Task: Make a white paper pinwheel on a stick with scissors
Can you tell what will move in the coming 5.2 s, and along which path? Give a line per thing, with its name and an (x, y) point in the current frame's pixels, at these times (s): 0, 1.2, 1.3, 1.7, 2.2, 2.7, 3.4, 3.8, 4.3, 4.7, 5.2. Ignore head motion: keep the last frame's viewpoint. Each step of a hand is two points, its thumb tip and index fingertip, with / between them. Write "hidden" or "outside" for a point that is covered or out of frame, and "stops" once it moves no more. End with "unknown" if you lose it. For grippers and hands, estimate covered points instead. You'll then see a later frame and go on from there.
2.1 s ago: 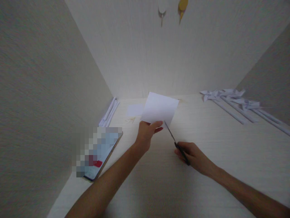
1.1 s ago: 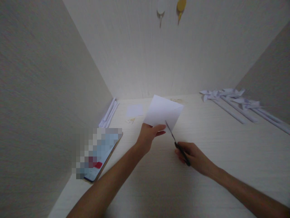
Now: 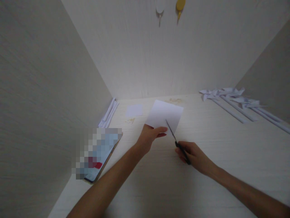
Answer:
white paper square with diagonal creases: (164, 116) (165, 117) (165, 118) (157, 125) (151, 115) (156, 107) stops
left hand: (168, 128)/(166, 120) (169, 130)/(168, 124) (167, 129)/(166, 124) (150, 123)/(150, 122) (148, 119)/(144, 121) (158, 115)/(158, 116) (161, 117)/(161, 117) stops
right hand: (172, 149)/(182, 156) (172, 148)/(181, 155) (172, 148)/(182, 156) (173, 156)/(183, 161) (173, 151)/(182, 159) (174, 148)/(179, 157) (174, 148)/(180, 157) (174, 148)/(180, 157) (173, 148)/(180, 156) stops

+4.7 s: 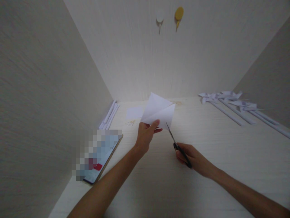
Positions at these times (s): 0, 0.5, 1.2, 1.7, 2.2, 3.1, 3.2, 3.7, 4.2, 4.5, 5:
white paper square with diagonal creases: (158, 111) (158, 111) (158, 111) (163, 115) (163, 116) (165, 117) (165, 117) (157, 129) (152, 111) stops
black-handled scissors: (176, 145) (176, 145) (176, 145) (176, 144) (176, 144) (176, 144) (176, 144) (175, 151) (177, 142) (175, 146) (174, 146)
left hand: (161, 120)/(161, 119) (161, 120)/(161, 119) (160, 121)/(160, 119) (165, 124)/(165, 119) (165, 125)/(165, 122) (166, 126)/(165, 122) (165, 126)/(164, 121) (155, 129)/(154, 128) (152, 114)/(149, 114) (154, 115)/(151, 120) (157, 117)/(154, 118)
right hand: (172, 151)/(181, 158) (172, 151)/(181, 159) (172, 151)/(182, 159) (173, 149)/(181, 158) (172, 150)/(181, 158) (172, 149)/(180, 157) (171, 149)/(180, 157) (173, 159)/(182, 163) (174, 148)/(179, 157) (172, 153)/(180, 161) (171, 153)/(179, 160)

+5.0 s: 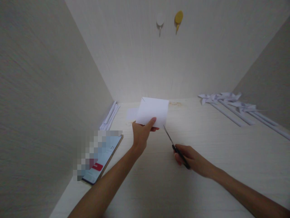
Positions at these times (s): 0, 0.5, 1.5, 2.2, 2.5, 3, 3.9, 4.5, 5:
white paper square with diagonal creases: (153, 112) (155, 113) (156, 114) (157, 114) (157, 113) (158, 113) (161, 117) (162, 118) (163, 120)
left hand: (157, 118)/(154, 119) (159, 120)/(155, 117) (159, 120)/(155, 116) (161, 121)/(157, 118) (161, 121)/(158, 119) (161, 121)/(158, 119) (164, 124)/(161, 123) (164, 126)/(162, 124) (165, 128)/(163, 126)

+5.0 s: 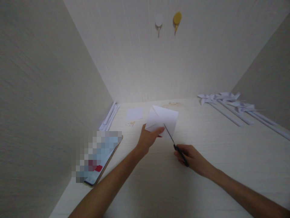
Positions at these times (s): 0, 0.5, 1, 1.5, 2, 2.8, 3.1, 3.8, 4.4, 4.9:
white paper square with diagonal creases: (162, 121) (163, 119) (164, 121) (163, 121) (150, 116) (160, 129) (160, 128) (161, 128) (159, 137) (161, 137)
black-handled scissors: (175, 145) (175, 145) (175, 145) (175, 145) (174, 145) (164, 111) (162, 111) (164, 112) stops
left hand: (165, 128)/(163, 126) (164, 127)/(163, 126) (165, 129)/(163, 127) (165, 129)/(163, 126) (154, 121)/(153, 119) (160, 136)/(161, 132) (160, 136)/(160, 132) (161, 134)/(159, 133) (160, 137)/(157, 135) (157, 134)/(160, 136)
right hand: (172, 151)/(181, 159) (172, 152)/(180, 159) (172, 151)/(181, 159) (171, 151)/(181, 159) (171, 153)/(180, 159) (165, 115)/(167, 115) (164, 116)/(164, 116) (165, 130)/(165, 132) (164, 135)/(163, 137) (165, 136)/(163, 137)

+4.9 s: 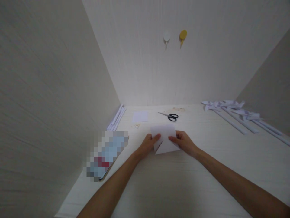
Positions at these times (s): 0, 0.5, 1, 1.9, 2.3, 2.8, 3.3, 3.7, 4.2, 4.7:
white paper square with diagonal creases: (165, 139) (163, 139) (155, 134) (156, 133) (164, 134) (165, 133) (161, 131) stops
black-handled scissors: (169, 116) (169, 116) (168, 116) (185, 127) (183, 132) (181, 134) stops
left hand: (161, 135)/(164, 138) (165, 139)/(163, 136) (159, 134)/(155, 133) (160, 135)/(156, 133) (162, 135)/(162, 134) (166, 138)/(167, 140) (167, 137)/(162, 131) (163, 134)/(158, 127) (164, 135)/(159, 128) (165, 135)/(160, 129)
right hand: (169, 138)/(167, 139) (167, 140)/(167, 140) (174, 119)/(174, 120) (178, 131)/(177, 134) (172, 140)/(178, 144) (170, 141)/(176, 149) (170, 142)/(172, 144) (169, 147)/(169, 145) (169, 147)/(170, 145) (169, 142)/(171, 144)

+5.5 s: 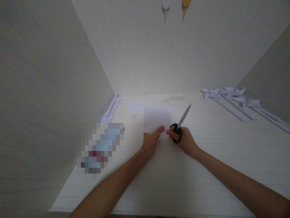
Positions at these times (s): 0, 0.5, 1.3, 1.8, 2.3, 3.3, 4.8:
white paper square with diagonal creases: (157, 121) (158, 122) (146, 117) (143, 116) (142, 115) (143, 116) (159, 122)
black-handled scissors: (179, 125) (179, 124) (173, 133) (172, 141) (172, 141) (172, 141) (176, 126)
left hand: (163, 126)/(158, 121) (164, 126)/(163, 125) (155, 122)/(154, 123) (152, 120)/(152, 120) (152, 119)/(151, 119) (153, 119)/(152, 119) (167, 129)/(165, 130)
right hand: (166, 131)/(168, 136) (166, 131)/(171, 136) (170, 136)/(178, 147) (168, 147)/(179, 152) (168, 147)/(180, 153) (168, 147)/(179, 153) (169, 133)/(169, 134)

